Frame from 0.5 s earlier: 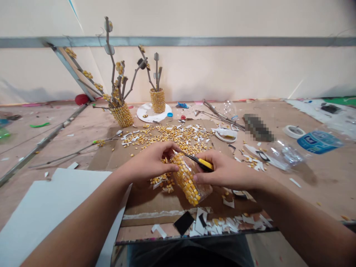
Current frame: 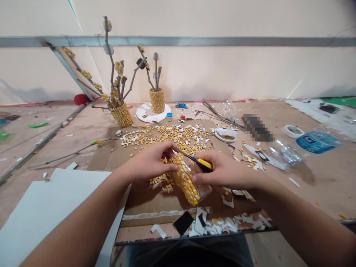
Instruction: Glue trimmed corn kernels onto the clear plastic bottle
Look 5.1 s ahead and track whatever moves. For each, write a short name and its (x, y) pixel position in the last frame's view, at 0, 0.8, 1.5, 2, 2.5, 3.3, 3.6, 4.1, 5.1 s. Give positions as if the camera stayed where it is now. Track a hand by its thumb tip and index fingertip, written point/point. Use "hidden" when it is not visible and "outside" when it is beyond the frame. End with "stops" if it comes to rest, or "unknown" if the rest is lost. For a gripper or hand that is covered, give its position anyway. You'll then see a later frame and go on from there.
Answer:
yellow utility knife: (201, 163) (217, 152) (204, 154) (212, 146) (211, 147) (202, 151) (201, 152) (201, 154) (206, 132)
left hand: (179, 169)/(181, 154) (170, 148)/(169, 145) (162, 146)/(164, 143) (175, 148)/(175, 150) (190, 156)/(191, 158) (183, 147)/(179, 151) (185, 148)/(180, 152) (185, 149)/(182, 154) (181, 151)/(178, 155)
right hand: (193, 182)/(196, 177) (214, 168)/(210, 166) (205, 162)/(204, 162) (208, 156)/(211, 156) (194, 157)/(192, 158) (193, 154)/(200, 159) (192, 156)/(201, 161) (194, 158)/(202, 162) (207, 135)/(213, 150)

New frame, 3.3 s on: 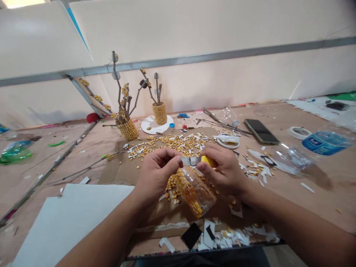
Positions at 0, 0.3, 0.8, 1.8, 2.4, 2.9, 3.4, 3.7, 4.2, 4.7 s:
yellow utility knife: (204, 160) (203, 162) (203, 163) (206, 141) (224, 148) (262, 163) (223, 168) (221, 165) (213, 189) (213, 186)
right hand: (195, 164)/(203, 168) (194, 166)/(205, 170) (196, 168)/(206, 171) (207, 145)/(215, 158) unknown

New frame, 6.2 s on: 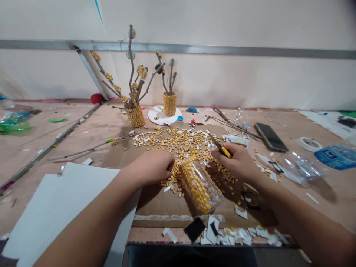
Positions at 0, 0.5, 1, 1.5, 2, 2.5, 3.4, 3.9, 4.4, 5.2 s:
yellow utility knife: (223, 150) (227, 149) (231, 149) (205, 150) (199, 147) (200, 145) (200, 150) (215, 146) (224, 156) (224, 178)
left hand: (166, 172)/(168, 174) (166, 176)/(169, 179) (178, 156)/(177, 160) (199, 149)/(182, 140) (189, 142)/(184, 146) (189, 135)/(184, 145) (192, 140)/(187, 151) (195, 142)/(191, 151) (182, 172)/(190, 150) (186, 178)/(195, 155)
right hand: (211, 152)/(221, 160) (212, 151)/(224, 159) (216, 150)/(223, 158) (193, 152)/(190, 157) (198, 146)/(187, 143) (192, 148)/(204, 152) (193, 150)/(204, 153) (197, 151)/(191, 143) (205, 165)/(217, 174) (208, 200)/(217, 194)

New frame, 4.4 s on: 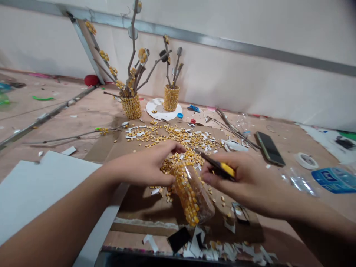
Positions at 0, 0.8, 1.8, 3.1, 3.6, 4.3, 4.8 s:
yellow utility knife: (224, 169) (218, 192) (213, 183) (229, 155) (222, 155) (237, 120) (204, 155)
left hand: (174, 178)/(185, 154) (177, 183)/(190, 159) (173, 180)/(187, 173) (154, 185)/(155, 188) (153, 190)/(155, 191) (152, 186)/(154, 186) (191, 158)/(188, 159)
right hand: (201, 177)/(212, 187) (198, 214)/(208, 208) (201, 216)/(204, 196) (212, 159)/(218, 165) (203, 156)/(213, 166) (213, 127)/(223, 141) (193, 158)/(188, 160)

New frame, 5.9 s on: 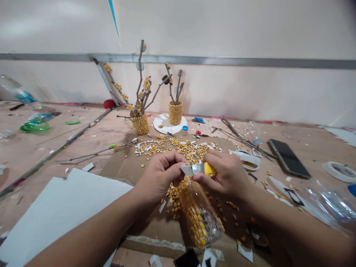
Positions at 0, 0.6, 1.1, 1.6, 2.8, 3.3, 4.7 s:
clear plastic bottle partly covered with corn kernels: (201, 215) (201, 215) (201, 215) (201, 215) (195, 211) (201, 210) (205, 211)
yellow utility knife: (205, 169) (204, 171) (207, 173) (219, 171) (262, 258) (257, 253) (241, 238)
left hand: (190, 165)/(186, 170) (194, 167)/(186, 172) (189, 170)/(183, 178) (195, 168)/(186, 175) (180, 211)/(194, 172) (188, 206)/(197, 175) (190, 204)/(200, 173)
right hand: (192, 175)/(210, 175) (192, 178)/(209, 178) (194, 180)/(212, 177) (195, 170)/(192, 169) (225, 237)/(225, 244) (224, 239)/(225, 237) (220, 233)/(230, 237)

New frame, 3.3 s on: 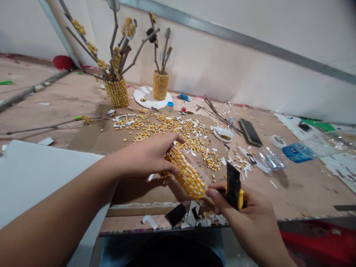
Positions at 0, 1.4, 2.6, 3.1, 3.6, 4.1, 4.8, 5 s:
yellow utility knife: (235, 191) (224, 184) (217, 176) (213, 173) (216, 163) (226, 172) stops
small white glue bottle: (223, 132) (223, 132) (223, 132) (223, 132) (223, 132) (223, 132) (219, 101) (209, 109)
left hand: (176, 171)/(184, 145) (177, 170)/(186, 143) (180, 155)/(185, 137) (177, 157)/(186, 136) (168, 156)/(184, 135) (181, 153)/(183, 136) (161, 154)/(175, 148) (164, 156)/(174, 151)
right hand: (208, 190)/(207, 190) (205, 187)/(211, 189) (198, 182)/(206, 180) (193, 184)/(200, 178) (219, 166)/(213, 162) (233, 131)/(231, 131) (224, 100)/(219, 106) (209, 96)/(205, 108)

